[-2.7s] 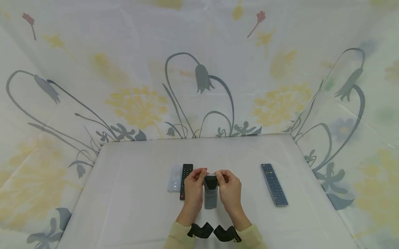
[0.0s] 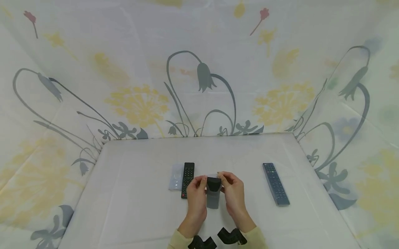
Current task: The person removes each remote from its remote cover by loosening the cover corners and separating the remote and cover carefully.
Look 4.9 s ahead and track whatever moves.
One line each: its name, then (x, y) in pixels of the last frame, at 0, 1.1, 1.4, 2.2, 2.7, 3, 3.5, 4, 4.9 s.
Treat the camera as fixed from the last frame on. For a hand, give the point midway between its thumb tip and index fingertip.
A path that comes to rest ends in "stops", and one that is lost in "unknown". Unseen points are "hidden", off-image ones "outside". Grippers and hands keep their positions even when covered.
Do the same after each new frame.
left hand: (208, 175) (212, 178) (212, 178) (211, 181) (211, 182) (211, 182) (211, 184) (211, 185) (211, 188)
right hand: (220, 173) (226, 178) (226, 179) (225, 179) (225, 180) (225, 182) (225, 183) (225, 185) (224, 188)

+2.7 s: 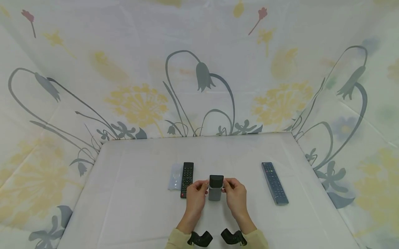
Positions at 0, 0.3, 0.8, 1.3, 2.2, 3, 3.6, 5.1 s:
translucent remote cover: (214, 194) (214, 194) (214, 194) (215, 194) (215, 195) (214, 195) (215, 195) (212, 183)
left hand: (210, 181) (210, 182) (210, 184) (210, 185) (210, 187) (209, 190) (209, 192) (209, 177)
right hand: (224, 180) (224, 181) (224, 183) (224, 185) (224, 187) (224, 189) (224, 191) (223, 179)

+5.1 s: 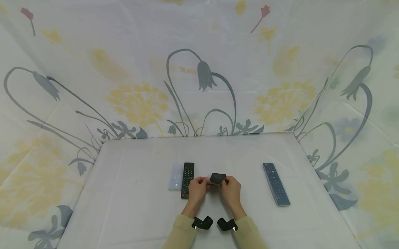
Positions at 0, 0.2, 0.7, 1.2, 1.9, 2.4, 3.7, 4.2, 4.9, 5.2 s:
black remote with white label: (216, 179) (214, 174) (215, 170) (214, 172) (214, 173) (214, 172) (214, 174) (214, 173) (217, 174) (217, 172)

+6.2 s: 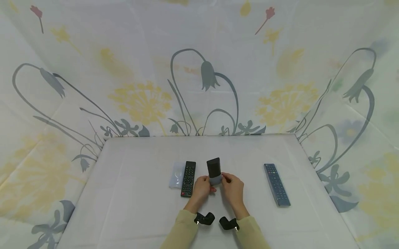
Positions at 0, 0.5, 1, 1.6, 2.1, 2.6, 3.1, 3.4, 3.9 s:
black remote with white label: (214, 170) (211, 172) (211, 171) (220, 171) (227, 171) stops
translucent remote cover: (216, 180) (214, 181) (214, 180) (211, 179) (209, 171) (209, 170) (209, 172) stops
left hand: (213, 178) (213, 180) (214, 178) (212, 176) (210, 173) (207, 170) (206, 172) (205, 172) (203, 172)

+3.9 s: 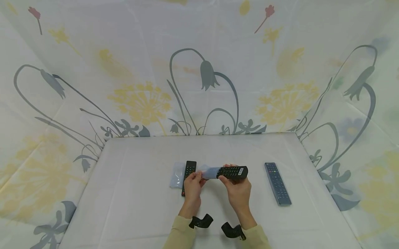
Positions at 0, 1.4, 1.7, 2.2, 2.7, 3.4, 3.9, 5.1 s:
black remote with white label: (228, 173) (233, 174) (235, 173) (239, 172) (239, 170) (241, 171) (235, 173) (224, 177)
translucent remote cover: (208, 172) (208, 172) (211, 173) (215, 181) (214, 182) (214, 183) (209, 182) (216, 195)
left hand: (203, 171) (203, 172) (206, 171) (219, 182) (219, 181) (213, 185) (207, 184) (216, 186)
right hand: (226, 170) (232, 171) (234, 171) (236, 168) (237, 166) (241, 165) (235, 169) (224, 172)

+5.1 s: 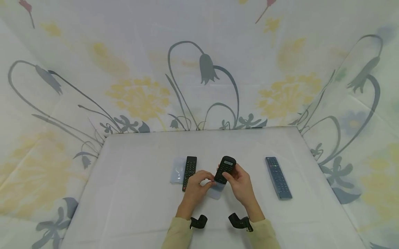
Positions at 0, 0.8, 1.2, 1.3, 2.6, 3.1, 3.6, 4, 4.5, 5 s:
black remote with white label: (224, 172) (219, 174) (220, 171) (218, 171) (225, 171) (231, 176) stops
translucent remote cover: (216, 190) (216, 194) (216, 191) (215, 191) (216, 192) (222, 196) (219, 197) stops
left hand: (216, 181) (215, 184) (216, 179) (216, 179) (217, 177) (226, 192) (221, 195) (220, 198) stops
right hand: (224, 167) (223, 181) (223, 178) (222, 178) (227, 166) (232, 159) (232, 159) (233, 160) stops

